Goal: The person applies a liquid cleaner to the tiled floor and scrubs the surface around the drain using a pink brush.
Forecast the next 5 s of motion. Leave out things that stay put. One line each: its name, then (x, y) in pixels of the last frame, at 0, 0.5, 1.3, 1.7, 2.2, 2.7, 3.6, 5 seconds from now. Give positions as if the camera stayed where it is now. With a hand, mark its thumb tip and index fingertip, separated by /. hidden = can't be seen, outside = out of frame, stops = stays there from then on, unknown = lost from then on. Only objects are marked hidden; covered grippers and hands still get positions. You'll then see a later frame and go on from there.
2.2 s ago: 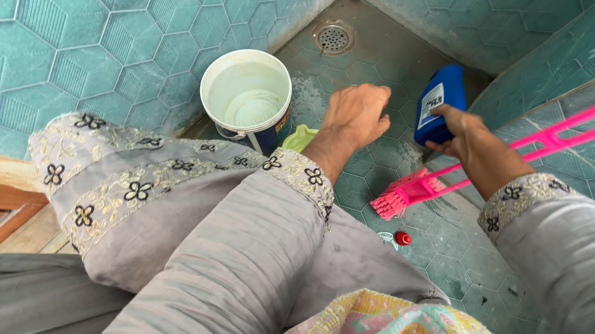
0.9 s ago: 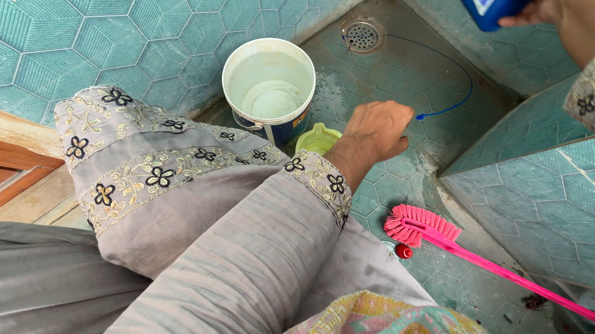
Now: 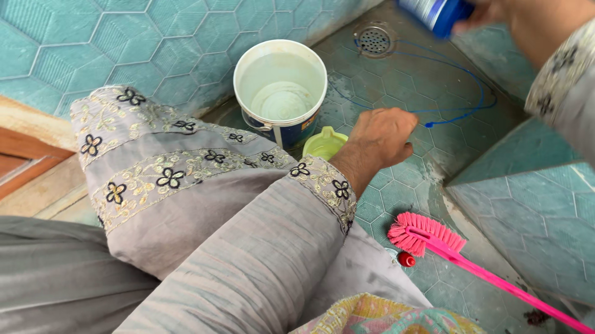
blue cleaner bottle: (437, 13) (523, 9) (496, 18) outside (459, 4) (459, 79) (423, 105) (423, 127)
left hand: (406, 148)/(409, 128) (406, 146)/(407, 129) (406, 146)/(406, 128) (404, 143)/(405, 125) (404, 144)/(403, 128) (412, 140)/(406, 125) (454, 135)/(408, 99) (426, 149)/(411, 110)
right hand: (432, 25)/(441, 30) (521, 14)/(533, 21) outside outside outside (456, 83)/(488, 86) (394, 165)/(436, 151) (409, 270)/(421, 263)

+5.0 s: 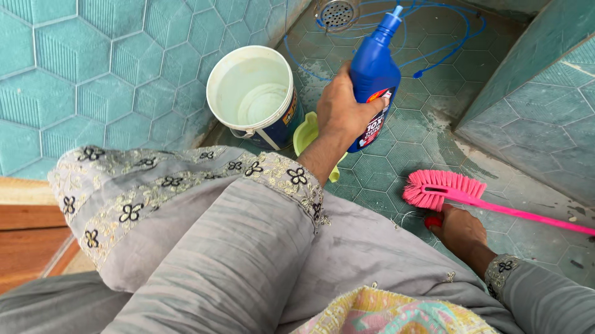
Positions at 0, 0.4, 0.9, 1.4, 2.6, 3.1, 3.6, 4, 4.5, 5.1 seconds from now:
blue cleaner bottle: (375, 82) (372, 88) (367, 94) (366, 94) (388, 136) (491, 273) (577, 291) (594, 295) (571, 292) (571, 292)
red bottle cap: (433, 222) (444, 121) (393, 46) (394, 53) (452, 88) (563, 226) outside outside outside hidden
left hand: (385, 102)/(358, 70) (385, 109)/(366, 68) (384, 110)/(365, 61) (387, 110)/(369, 62) (408, 145)/(411, 94) (391, 185)/(410, 130) (401, 184)/(413, 133) (409, 185)/(420, 137) (406, 178)/(411, 132) (401, 174)/(403, 131)
right hand: (428, 228)/(441, 219) (468, 131)/(463, 130) (421, 34)/(414, 27) (414, 37)/(415, 42) (438, 95)/(444, 92) (536, 234)/(547, 222) outside outside outside (524, 238)/(521, 225)

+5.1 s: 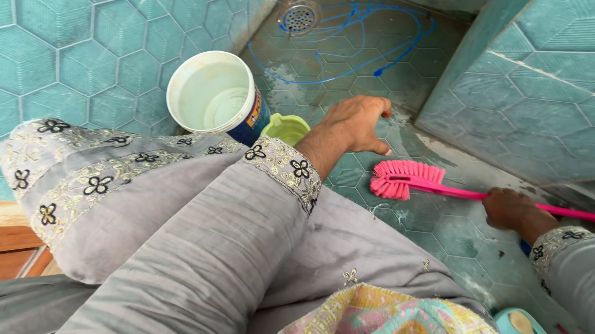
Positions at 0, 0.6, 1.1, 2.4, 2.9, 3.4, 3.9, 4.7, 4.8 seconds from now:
pink scrub brush: (470, 195) (474, 160) (421, 147) (376, 131) (365, 110) (309, 91) stops
light green plastic mug: (286, 131) (286, 131) (286, 131) (286, 131) (286, 131) (286, 131) (286, 131) (347, 144) (338, 150)
left hand: (386, 154)/(386, 114) (390, 145)/(390, 103) (386, 143)/(383, 103) (375, 148)/(365, 114) (379, 135)/(361, 116) (327, 67)/(304, 63) (339, 73)/(317, 66) (343, 78)/(322, 72) (342, 77)/(322, 72)
right hand: (492, 218)/(488, 208) (476, 182)/(469, 163) (423, 155)/(434, 129) (394, 146)/(398, 142) (384, 139)/(389, 134) (332, 102)/(319, 102) (310, 153)/(307, 155) (351, 163)/(355, 158) (348, 171)/(349, 165)

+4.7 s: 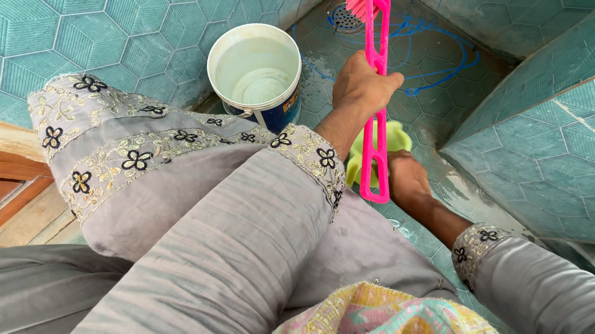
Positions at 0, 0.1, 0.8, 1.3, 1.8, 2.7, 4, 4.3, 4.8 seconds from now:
pink scrub brush: (376, 93) (375, 93) (385, 97) (411, 103) (453, 140) (426, 137) (471, 97) (433, 50) (446, 54)
light green plastic mug: (381, 148) (370, 153) (334, 130) stops
left hand: (397, 79)/(374, 68) (397, 78)/(374, 67) (394, 67)/(388, 87) (420, 100)/(411, 99) (432, 101)/(410, 92) (390, 128)/(388, 104) (385, 120)/(391, 105) (388, 118)/(392, 106) (396, 113)/(400, 103)
right hand: (379, 168)/(383, 163) (374, 176)/(375, 169) (386, 120)/(376, 124) (398, 149)/(415, 124) (430, 173)/(455, 151) (421, 170)/(441, 145) (439, 121)/(459, 119) (430, 82)/(448, 68) (421, 81)/(448, 72)

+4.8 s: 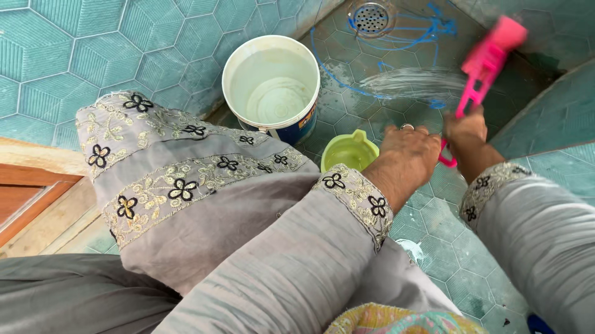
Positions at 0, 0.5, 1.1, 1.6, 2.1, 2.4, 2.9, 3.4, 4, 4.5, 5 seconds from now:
pink scrub brush: (475, 90) (420, 63) (426, 38) (501, 123) (433, 26) (408, 52) (407, 46) (416, 11) (428, 31) (465, 36) (438, 51)
left hand: (425, 156)/(429, 145) (423, 156)/(427, 145) (418, 158)/(420, 145) (418, 161)/(419, 146) (411, 151)/(410, 139) (412, 151)/(412, 136) (413, 147)/(412, 133) (415, 146)/(413, 131) (414, 147)/(414, 130) (420, 148)/(421, 129) (415, 150)/(415, 139)
right hand: (446, 114)/(474, 108) (425, 99)/(435, 72) (426, 65)/(440, 46) (463, 152)/(499, 146) (429, 58)/(439, 43) (419, 82)/(425, 61) (417, 77)/(423, 59) (412, 38)/(424, 34) (433, 59)/(444, 31) (467, 63)/(488, 43) (432, 83)/(453, 65)

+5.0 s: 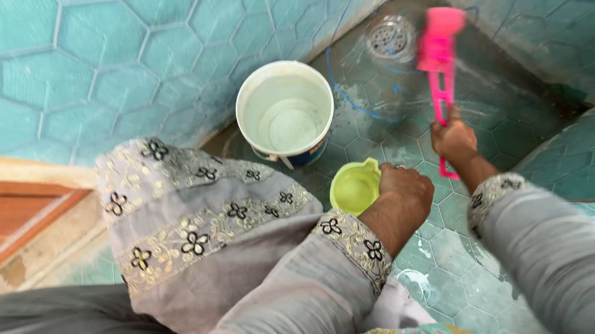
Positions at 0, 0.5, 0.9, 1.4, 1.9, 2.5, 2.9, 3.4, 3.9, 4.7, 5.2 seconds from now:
pink scrub brush: (443, 93) (464, 150) (475, 173) (463, 183) (487, 217) (432, 204) (434, 210) (437, 153) (399, 130) (408, 133) (380, 125)
left hand: (418, 200)/(419, 187) (415, 199)/(417, 190) (412, 208)/(413, 197) (432, 210)/(433, 203) (427, 195)/(431, 190) (421, 197)/(415, 180) (410, 203)/(405, 188) (423, 204)/(421, 189) (418, 200)/(419, 182) (337, 154)/(328, 132) (322, 152)/(320, 150)
right hand: (437, 124)/(458, 107) (448, 183)/(474, 166) (454, 197)/(477, 183) (457, 214)/(479, 197) (484, 258)/(513, 246) (465, 262)/(471, 231) (472, 271)/(477, 237) (440, 201)/(449, 178) (422, 181)/(426, 172) (424, 174)/(433, 149) (400, 172)/(408, 145)

